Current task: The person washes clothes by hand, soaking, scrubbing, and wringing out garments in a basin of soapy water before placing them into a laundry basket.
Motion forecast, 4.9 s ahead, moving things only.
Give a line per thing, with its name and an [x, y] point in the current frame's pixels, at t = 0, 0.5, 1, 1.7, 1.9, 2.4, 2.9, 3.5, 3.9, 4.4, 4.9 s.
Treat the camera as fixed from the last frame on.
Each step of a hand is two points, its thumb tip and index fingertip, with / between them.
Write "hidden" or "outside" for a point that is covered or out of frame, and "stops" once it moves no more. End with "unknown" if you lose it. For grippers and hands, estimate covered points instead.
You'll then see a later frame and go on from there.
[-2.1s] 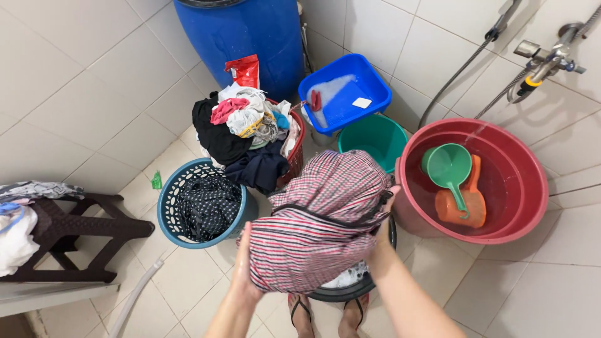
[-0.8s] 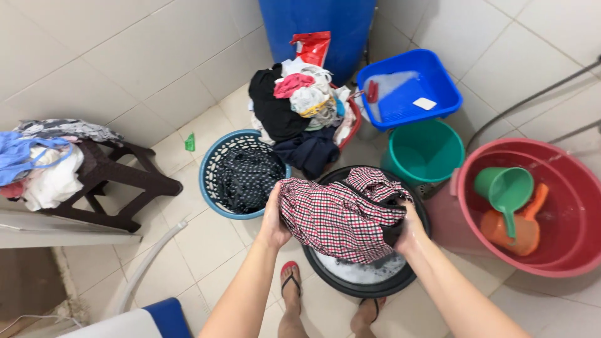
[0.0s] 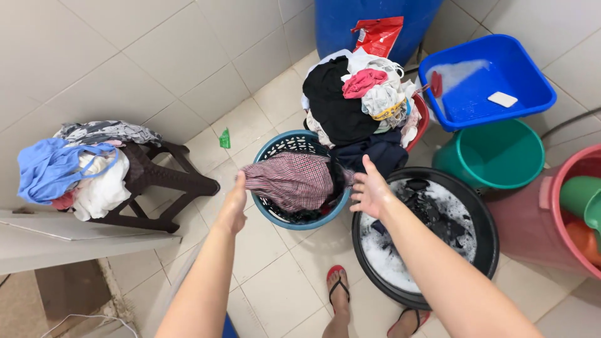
black garment: [427, 208] [427, 208] [427, 208] [427, 208] [427, 208] [420, 221] [447, 245] [414, 227] [427, 242] [419, 224] [428, 233]
left hand: [240, 171]/[243, 180] [317, 198]/[317, 201] [405, 227]/[398, 228] [392, 227]/[392, 225] [395, 224]/[395, 222] [394, 206]/[392, 205] [433, 213]/[436, 218] [390, 212]/[384, 211] [404, 212]/[416, 218] [388, 208]/[382, 207] [408, 210]/[408, 205]
right hand: [367, 156]/[354, 176] [470, 203]/[451, 206] [551, 262]/[529, 262] [436, 230]/[432, 228] [416, 218]/[422, 206] [416, 227]/[421, 230] [434, 228]/[439, 226] [404, 239]/[419, 227] [398, 241]/[409, 231] [417, 223]/[427, 220] [403, 225]/[412, 221]

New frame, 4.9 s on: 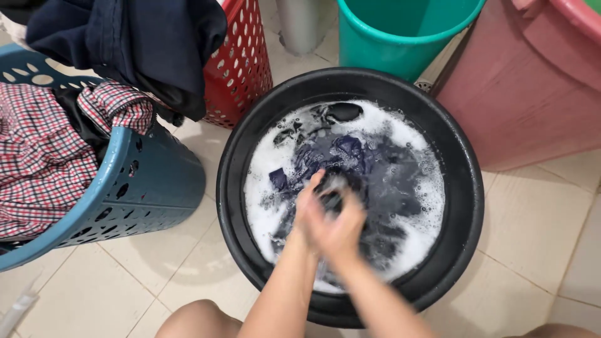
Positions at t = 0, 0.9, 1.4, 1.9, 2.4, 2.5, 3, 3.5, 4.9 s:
black garment: [336, 192] [346, 198] [418, 185] [365, 193] [360, 198] [364, 194] [376, 189] [390, 172] [72, 164]
left hand: [321, 172]/[324, 166] [353, 233]/[316, 181] [363, 194]/[360, 178] [351, 215]/[356, 166] [335, 146]/[351, 155] [352, 150]/[348, 149] [357, 138]/[373, 146] [442, 162]/[430, 164] [172, 159]/[133, 127]
right hand: [308, 201]/[326, 188] [362, 178]/[362, 177] [494, 137]/[475, 151] [390, 175]/[367, 172] [399, 177]/[360, 179] [423, 172]/[361, 181] [378, 208]/[406, 223] [365, 260]/[365, 255] [379, 157]/[388, 159]

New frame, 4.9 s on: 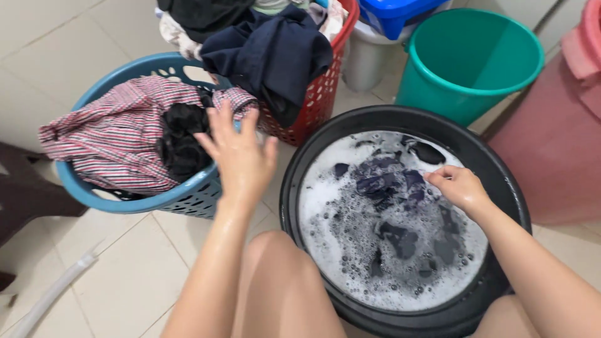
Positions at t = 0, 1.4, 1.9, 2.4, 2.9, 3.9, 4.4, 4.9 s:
dark navy garment: [380, 186] [399, 212] [378, 225] [375, 215] [359, 217] [379, 197] [416, 188] [409, 198]
left hand: [272, 145]/[253, 116] [391, 187]/[394, 192] [349, 187]/[345, 193] [362, 195]/[371, 201] [338, 187]/[342, 193] [378, 214]/[355, 176] [419, 200]/[413, 180] [394, 171]/[401, 180]
right hand: [427, 177]/[434, 181] [401, 189]/[414, 182] [375, 205]/[382, 212] [384, 172]/[391, 185] [365, 209]/[365, 206] [383, 211]/[388, 204] [438, 174]/[415, 190] [436, 179]/[413, 179]

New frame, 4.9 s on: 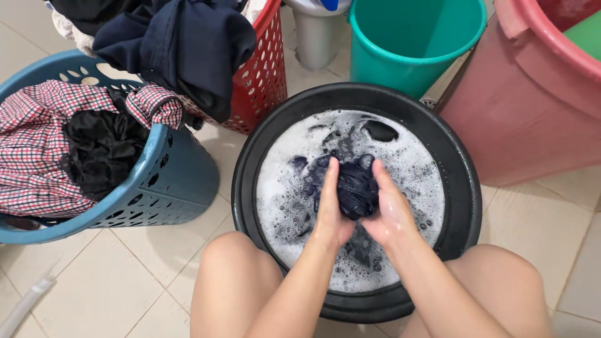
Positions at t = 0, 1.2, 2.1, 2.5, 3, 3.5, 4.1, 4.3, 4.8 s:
dark navy garment: [356, 188] [388, 189] [100, 134] [93, 141] [85, 139] stops
purple-blue garment: [310, 169] [310, 169] [310, 169] [310, 169] [342, 177] [354, 181] [377, 172] [353, 186] [320, 183]
left hand: [337, 160]/[349, 169] [439, 174]/[420, 180] [67, 104]/[58, 86] [138, 138]/[121, 118] [314, 181]/[297, 168] [312, 166]/[329, 179] [352, 155]/[357, 159] [317, 158]/[310, 161] [313, 162]/[326, 162]
right hand: [382, 163]/[362, 165] [337, 242]/[352, 235] [314, 190]/[325, 186] [335, 192]/[345, 188] [354, 191]/[379, 167] [374, 152]/[366, 162] [405, 144]/[419, 149] [377, 166]/[398, 149] [307, 192]/[313, 180]

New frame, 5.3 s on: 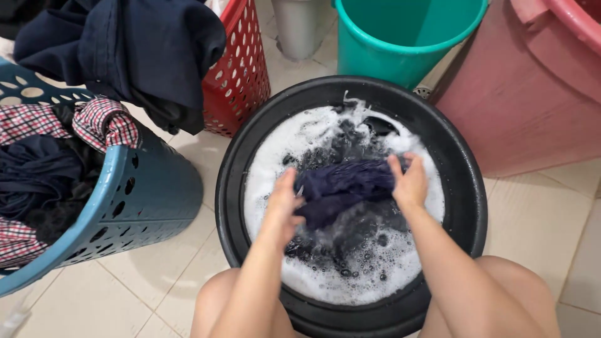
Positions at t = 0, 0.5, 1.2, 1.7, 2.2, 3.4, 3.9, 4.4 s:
purple-blue garment: [346, 188] [303, 205] [336, 183] [342, 169] [324, 188] [362, 195] [366, 188] [399, 190]
left hand: [292, 170]/[300, 173] [298, 160]/[317, 161] [290, 168]/[290, 173] [333, 161]/[344, 165] [326, 210]/[290, 175] [313, 156]/[356, 155] [324, 160]/[343, 157] [440, 140]/[435, 177]
right hand: [387, 155]/[405, 152] [284, 210]/[297, 197] [343, 198]/[358, 196] [344, 142]/[363, 162] [339, 205]/[356, 199] [389, 154]/[355, 159] [404, 136]/[391, 142] [323, 289]/[364, 294]

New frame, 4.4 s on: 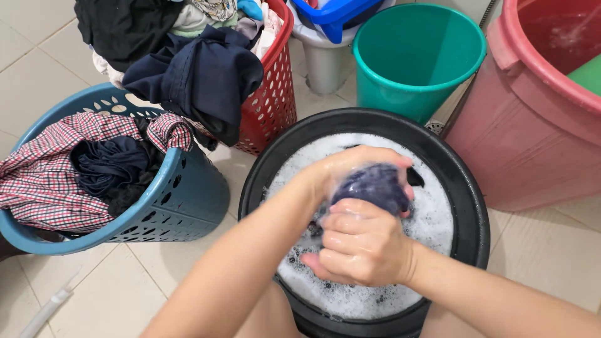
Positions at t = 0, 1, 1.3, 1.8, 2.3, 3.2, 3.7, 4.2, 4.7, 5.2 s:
purple-blue garment: [372, 190] [233, 157] [135, 162] stops
black garment: [414, 177] [414, 177] [414, 177] [414, 177] [340, 225] [357, 190] [326, 204] [373, 195] [316, 211] [341, 193]
left hand: [407, 157]/[403, 184] [173, 135]/[184, 148] [110, 152]/[69, 153] [233, 151]/[204, 121] [309, 192]/[300, 188] [294, 164]/[302, 170] [328, 181]/[344, 187] [305, 167]/[307, 172] [324, 178]/[345, 188] [314, 178]/[312, 182]
right hand: [308, 253]/[336, 256] [310, 151]/[309, 157] [329, 173]/[328, 176] [394, 187]/[398, 191] [333, 213]/[342, 214] [362, 205]/[400, 203] [305, 207]/[312, 202] [379, 200]/[418, 194] [310, 213]/[320, 205] [378, 204]/[402, 194]

